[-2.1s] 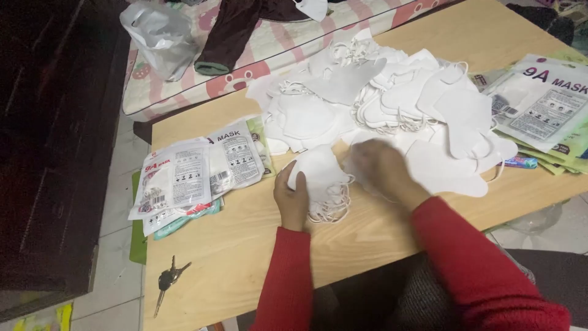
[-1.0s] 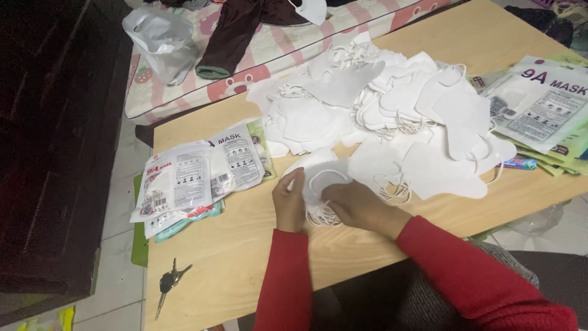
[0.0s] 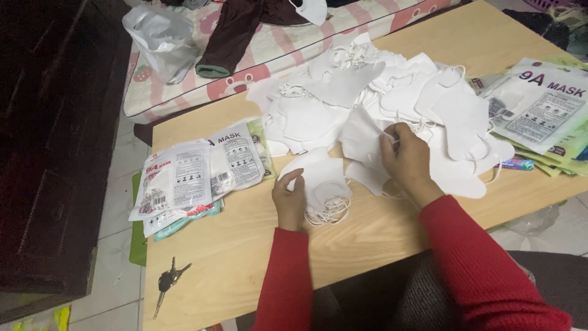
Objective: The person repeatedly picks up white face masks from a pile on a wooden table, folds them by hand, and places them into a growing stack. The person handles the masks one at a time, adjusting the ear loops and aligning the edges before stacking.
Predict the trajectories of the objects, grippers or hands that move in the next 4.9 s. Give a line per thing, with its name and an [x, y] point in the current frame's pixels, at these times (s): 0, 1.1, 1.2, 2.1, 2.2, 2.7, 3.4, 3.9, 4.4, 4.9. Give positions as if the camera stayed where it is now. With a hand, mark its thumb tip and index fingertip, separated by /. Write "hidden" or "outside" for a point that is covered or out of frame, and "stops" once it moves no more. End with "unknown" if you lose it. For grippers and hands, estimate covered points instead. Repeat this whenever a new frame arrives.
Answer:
white face mask: [363, 136] [317, 177] [315, 178] [321, 171] [320, 172] hidden hidden hidden [361, 167] [344, 174]
white face mask: [367, 175] [367, 175] [367, 175] [373, 169] [370, 164] [333, 174] [327, 184] [350, 148] [366, 182] [347, 190]
left hand: [302, 179]/[303, 172] [299, 173]/[299, 170] [300, 173]/[299, 170] [300, 175]/[299, 166] [300, 176]/[298, 168] [308, 180]/[306, 169] [291, 172]/[292, 167] [306, 181]/[297, 170] [291, 174]/[299, 165] [294, 187]/[290, 171]
right hand: [385, 139]/[388, 135] [327, 188]/[330, 175] [334, 177]/[330, 169] [383, 172]/[394, 151] [379, 164]/[387, 153] [337, 177]/[342, 162] [340, 174]/[340, 167] [344, 146]/[344, 137] [325, 174]/[319, 169] [367, 165]/[364, 161]

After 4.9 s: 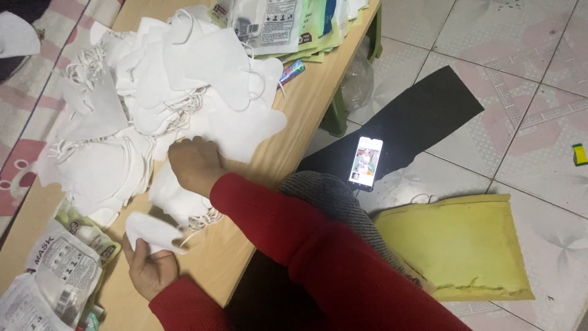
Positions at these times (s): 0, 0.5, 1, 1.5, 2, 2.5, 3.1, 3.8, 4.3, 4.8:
white face mask: hidden [187, 172] [187, 172] [165, 194] [164, 195] [162, 200] [106, 255] [119, 262] [137, 248] [151, 246]
white face mask: [173, 193] [110, 180] [153, 246] [155, 234] [154, 235] [147, 234] hidden hidden hidden hidden
white face mask: hidden hidden hidden hidden hidden hidden hidden [178, 192] [178, 186] [121, 207]
left hand: [141, 242]/[128, 228] [132, 246]/[134, 251] [114, 259]/[133, 233] [135, 250]/[136, 239] [136, 250]/[133, 238] [134, 252]/[123, 240] [118, 264]/[117, 248] [126, 261]/[105, 254] [141, 257]/[126, 245] [133, 261]/[123, 245]
right hand: [187, 165]/[183, 164] [116, 172]/[116, 165] [139, 218]/[140, 214] [190, 176]/[184, 175] [188, 172]/[180, 167] [178, 178]/[176, 161] [129, 212]/[123, 204] [192, 186]/[183, 163] [194, 167]/[187, 159] [142, 186]/[137, 194]

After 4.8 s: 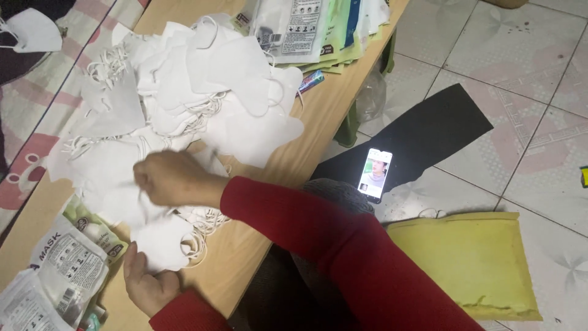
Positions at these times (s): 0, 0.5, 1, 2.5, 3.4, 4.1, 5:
white face mask: [136, 204] [141, 246] [152, 245] hidden hidden hidden hidden
white face mask: hidden hidden [179, 194] [124, 234] [162, 245] [167, 246] hidden
white face mask: hidden hidden hidden [197, 180] [178, 196] [180, 196] [155, 248]
left hand: [141, 259]/[131, 243] [125, 262]/[120, 248] [129, 262]/[121, 256] [158, 265]/[118, 258] [143, 264]/[113, 260] [144, 265]/[140, 252] [141, 262]/[138, 257]
right hand: [157, 184]/[152, 192] [184, 189]/[175, 189] [198, 179]/[192, 177] [155, 225]/[138, 220] [191, 193]/[191, 196] [195, 191]/[199, 195] [170, 223]/[163, 222]

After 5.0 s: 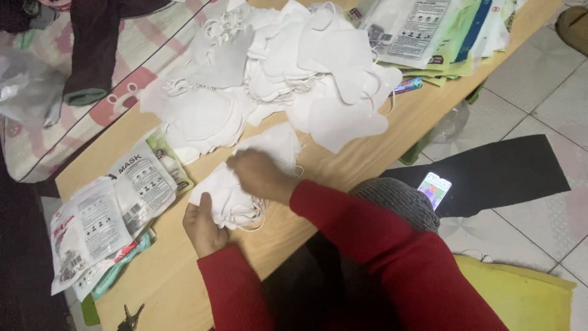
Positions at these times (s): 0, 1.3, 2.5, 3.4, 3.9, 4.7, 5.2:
white face mask: [274, 145] [233, 128] [233, 192] hidden hidden hidden hidden
white face mask: hidden hidden [240, 140] [229, 192] hidden hidden hidden
white face mask: hidden hidden hidden [256, 152] [221, 185] [225, 194] [227, 192]
white face mask: hidden hidden hidden hidden [277, 140] [257, 151] [258, 153]
left hand: [204, 196]/[202, 192] [210, 200]/[181, 185] [206, 195]/[210, 184] [211, 196]/[191, 184] [181, 199]/[203, 185] [204, 199]/[202, 196] [202, 196]/[201, 194]
right hand: [240, 171]/[233, 169] [247, 126]/[247, 123] [250, 141]/[249, 123] [272, 148]/[273, 132] [227, 171]/[227, 157] [270, 148]/[271, 136] [266, 136]/[264, 135]

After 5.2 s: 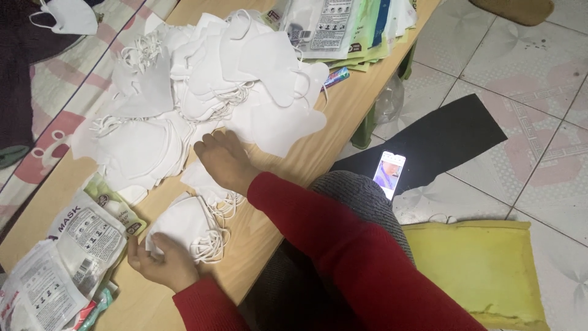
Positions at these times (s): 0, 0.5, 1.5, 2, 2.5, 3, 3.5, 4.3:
white face mask: [203, 177] [171, 213] [177, 226] [179, 226] hidden hidden hidden hidden
white face mask: hidden [228, 157] [204, 176] [171, 172] [188, 221] [189, 220] hidden hidden
white face mask: hidden hidden hidden hidden [202, 173] [203, 173] [172, 185] [188, 223]
left hand: [154, 236]/[152, 234] [156, 237]/[149, 226] [167, 234]/[155, 228] [154, 234]/[158, 227] [165, 232]/[161, 229] [170, 234]/[167, 222] [145, 235]/[167, 223] [168, 234]/[166, 229]
right hand: [209, 158]/[207, 157] [176, 202]/[170, 182] [223, 164]/[214, 154] [184, 165]/[182, 148] [196, 176]/[196, 159] [225, 160]/[218, 158] [180, 163]/[179, 149] [223, 172]/[218, 166]

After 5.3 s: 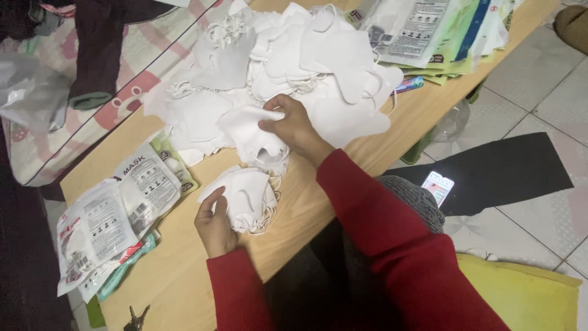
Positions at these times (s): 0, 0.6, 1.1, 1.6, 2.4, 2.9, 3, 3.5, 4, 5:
white face mask: [250, 131] [236, 178] [233, 185] [245, 193] [245, 193] hidden hidden hidden hidden hidden
white face mask: hidden [280, 142] [280, 142] [262, 151] [255, 126] [233, 194] [233, 191] [217, 193] [222, 210] hidden
white face mask: hidden hidden hidden hidden hidden [281, 142] [281, 142] [257, 135] [218, 181] [218, 215]
left hand: [220, 198]/[217, 190] [220, 195]/[223, 188] [199, 200]/[205, 208] [220, 206]/[180, 197] [218, 199]/[216, 189] [214, 196]/[216, 193] [212, 197]/[215, 194] [196, 205]/[194, 200] [180, 214]/[197, 186] [227, 218]/[211, 190]
right hand: [260, 125]/[265, 109] [244, 177]/[243, 154] [238, 169]/[237, 154] [270, 149]/[276, 135] [266, 117]/[267, 105] [231, 181]/[234, 157] [249, 151]/[252, 132] [275, 145]/[271, 138] [232, 201]/[218, 165] [223, 194]/[216, 193]

